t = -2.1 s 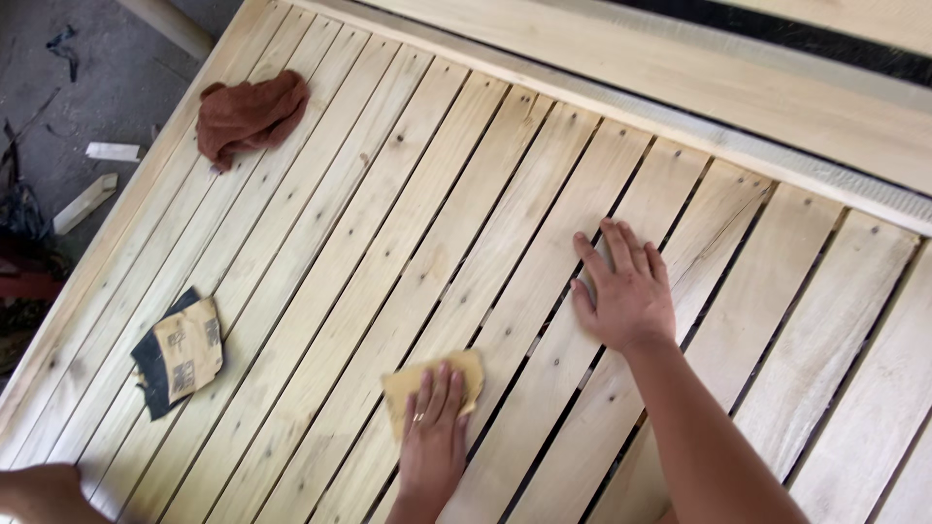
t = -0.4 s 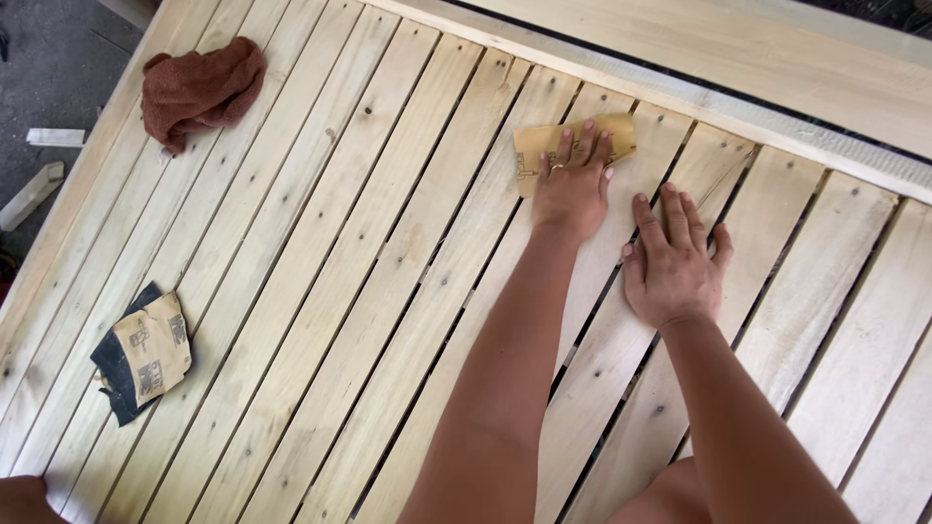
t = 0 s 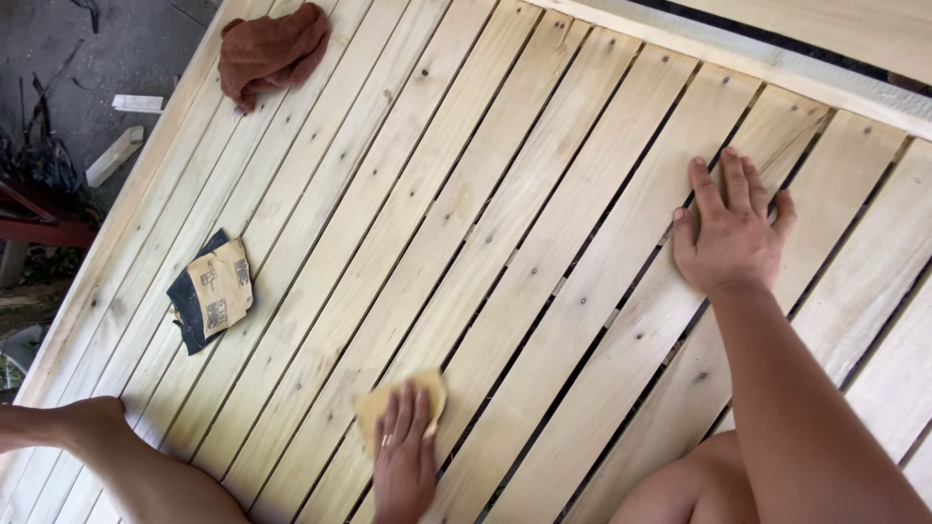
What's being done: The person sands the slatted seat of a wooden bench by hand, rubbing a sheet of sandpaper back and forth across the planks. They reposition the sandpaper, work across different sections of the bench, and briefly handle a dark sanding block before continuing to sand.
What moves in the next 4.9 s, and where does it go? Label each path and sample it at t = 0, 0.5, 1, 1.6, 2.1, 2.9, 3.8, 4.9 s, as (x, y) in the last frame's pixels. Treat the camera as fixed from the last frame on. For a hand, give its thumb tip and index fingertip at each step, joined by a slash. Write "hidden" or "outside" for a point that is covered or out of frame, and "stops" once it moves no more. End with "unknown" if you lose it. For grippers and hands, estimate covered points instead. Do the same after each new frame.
folded sandpaper piece, tan with a black face: (400, 408) (536, 161) (464, 401) (622, 167) (500, 411) (487, 379) (482, 390) (514, 391)
left hand: (426, 429)/(420, 388) (565, 180)/(567, 143) (488, 438)/(487, 387) (655, 195)/(656, 157) (528, 446)/(528, 397) (498, 403)/(479, 393) (470, 399)/(468, 390) (484, 428)/(500, 396)
right hand: (683, 213)/(698, 163) (690, 225)/(705, 174) (687, 217)/(703, 164) (690, 226)/(706, 176) (696, 198)/(713, 147) (506, 373)/(503, 359) (521, 307)/(525, 307) (516, 302)/(519, 300)

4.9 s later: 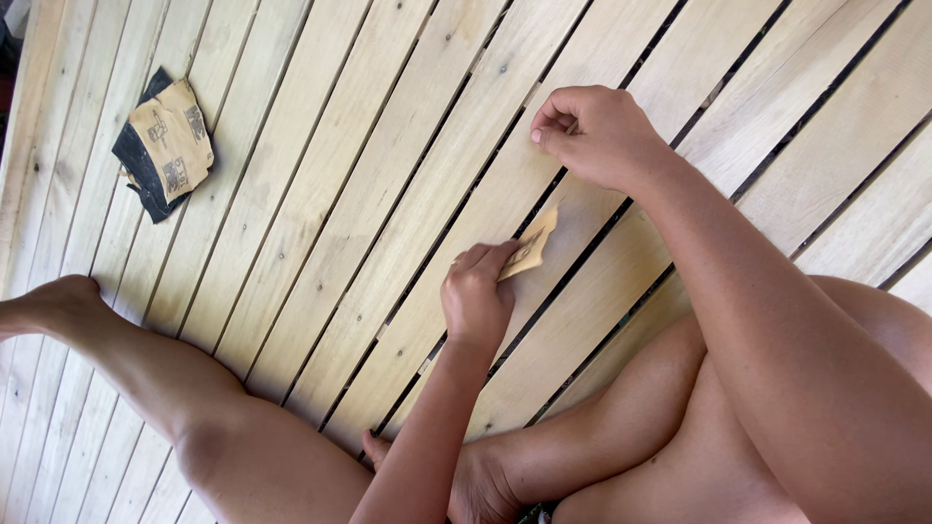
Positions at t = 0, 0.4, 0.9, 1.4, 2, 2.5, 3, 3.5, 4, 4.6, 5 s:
folded sandpaper piece, tan with a black face: (529, 246) (535, 251) (535, 249) (514, 271) (504, 281) (500, 286) (517, 257) (507, 275) (509, 279) (528, 249) (434, 314)
left hand: (495, 284)/(513, 250) (495, 289)/(515, 255) (498, 288)/(518, 253) (480, 315)/(498, 271) (472, 317)/(492, 276) (463, 324)/(484, 287) (487, 298)/(499, 268) (480, 313)/(493, 275) (480, 318)/(492, 279) (494, 290)/(508, 255) (413, 342)/(425, 306)
right hand: (538, 135)/(541, 135) (536, 132)/(537, 135) (548, 119)/(546, 120) (551, 114)/(547, 118) (542, 117)/(536, 121) (545, 115)/(539, 119) (545, 112)/(542, 118) (542, 109)/(539, 114) (542, 114)/(541, 105) (538, 118)/(536, 105) (540, 109)/(536, 101)

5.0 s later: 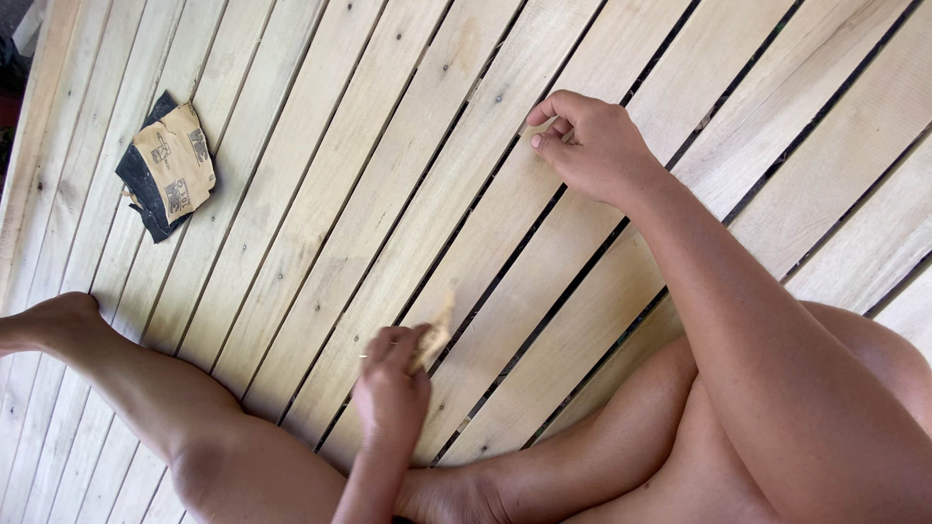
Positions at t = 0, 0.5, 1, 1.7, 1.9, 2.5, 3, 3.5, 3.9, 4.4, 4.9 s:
folded sandpaper piece, tan with a black face: (434, 335) (485, 349) (406, 316) (522, 26) (389, 142) outside (306, 235) outside (394, 97) (368, 160) (410, 23)
left hand: (413, 362)/(425, 327) (498, 374)/(475, 325) (416, 342)/(403, 302) (521, 63)/(507, 11) (400, 184)/(378, 137) (473, 32)/outside (326, 265)/(298, 230) (504, 8)/outside (403, 136)/(388, 92) (376, 192)/(354, 149) (419, 61)/(403, 10)
right hand: (538, 139)/(534, 130) (540, 132)/(538, 127) (587, 99)/(583, 84) (566, 85)/(589, 14) (577, 69)/outside (582, 62)/outside (576, 58)/outside (578, 75)/(612, 7) (574, 66)/(604, 2) stops

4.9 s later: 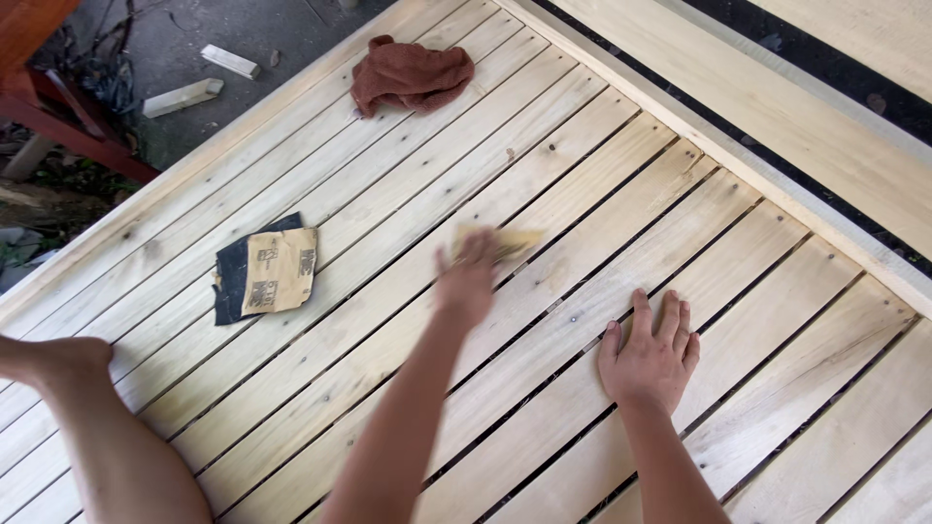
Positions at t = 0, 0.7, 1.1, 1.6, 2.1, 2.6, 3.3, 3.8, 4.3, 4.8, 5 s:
folded sandpaper piece, tan with a black face: (495, 243) (588, 273) (522, 302) (402, 274) (243, 335) (1, 354) (516, 81) (484, 132) (461, 142) (356, 252) (469, 143)
stack of tan and black sandpaper sheets: (266, 271) (266, 271) (266, 271) (266, 271) (266, 271) (266, 271) (266, 271) (266, 271) (266, 271) (220, 288) (149, 352)
left hand: (493, 269)/(493, 232) (581, 295)/(584, 260) (515, 330)/(522, 293) (399, 294)/(411, 303) (212, 319)/(232, 301) (10, 328)/outside (469, 37)/outside (407, 225)/(390, 218) (378, 276)/(367, 243) (286, 281)/(269, 249) (226, 323)/(202, 292)
right hand: (615, 326)/(640, 292) (632, 344)/(663, 293) (630, 326)/(662, 283) (579, 273)/(606, 244) (253, 328)/(272, 301) outside (534, 49)/(530, 61) (464, 119)/(494, 129) (481, 158)/(466, 124) (378, 271)/(352, 250) (458, 164)/(457, 142)

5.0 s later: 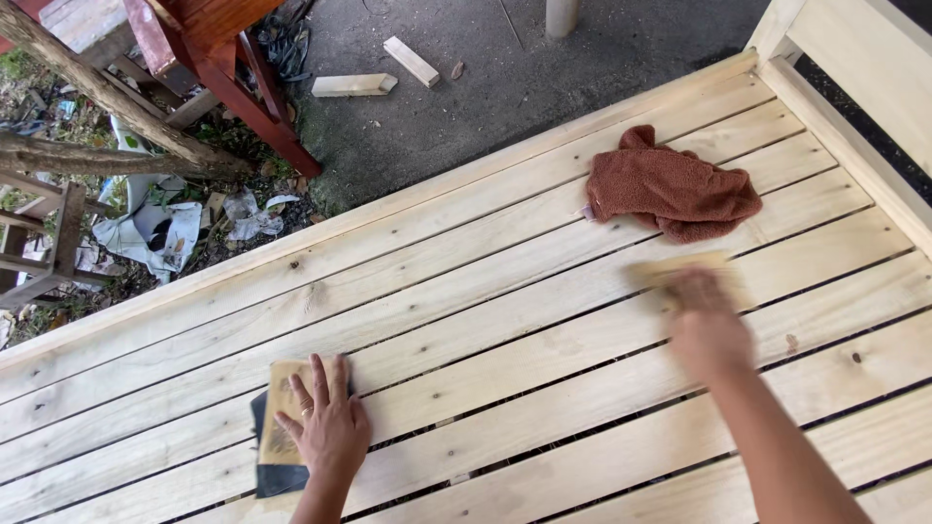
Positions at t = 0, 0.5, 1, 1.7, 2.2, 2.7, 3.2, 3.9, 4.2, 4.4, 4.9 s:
folded sandpaper piece, tan with a black face: (687, 279) (630, 273) (534, 296) (690, 306) (521, 383) (515, 388) (593, 372) (577, 364) (569, 341) (590, 370) (602, 332)
left hand: (364, 392)/(350, 350) (399, 377)/(373, 345) (404, 375)/(377, 340) stops
right hand: (667, 299)/(669, 269) (620, 303)/(616, 271) (544, 330)/(526, 299) (679, 330)/(680, 291) (538, 430)/(513, 395) (525, 435)/(506, 393) (575, 397)/(579, 349) (564, 387)/(566, 344) (564, 384)/(566, 342) (572, 391)/(573, 352) (589, 372)/(594, 338)

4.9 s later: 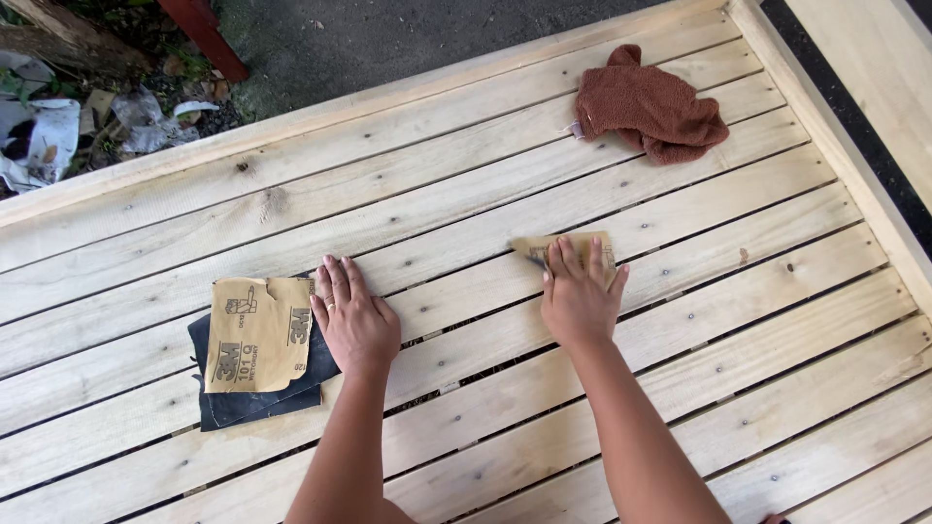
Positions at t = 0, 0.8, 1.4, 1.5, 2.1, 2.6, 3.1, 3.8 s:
folded sandpaper piece, tan with a black face: (566, 255) (576, 253) (564, 286) (561, 258) (552, 297) (549, 286) (549, 252) (546, 288)
right hand: (553, 291)/(557, 261) (560, 290)/(568, 262) (548, 307)/(553, 270) (546, 292)/(553, 261) (537, 321)/(542, 280) (536, 310)/(537, 276) (534, 288)/(539, 254) (536, 325)/(533, 278)

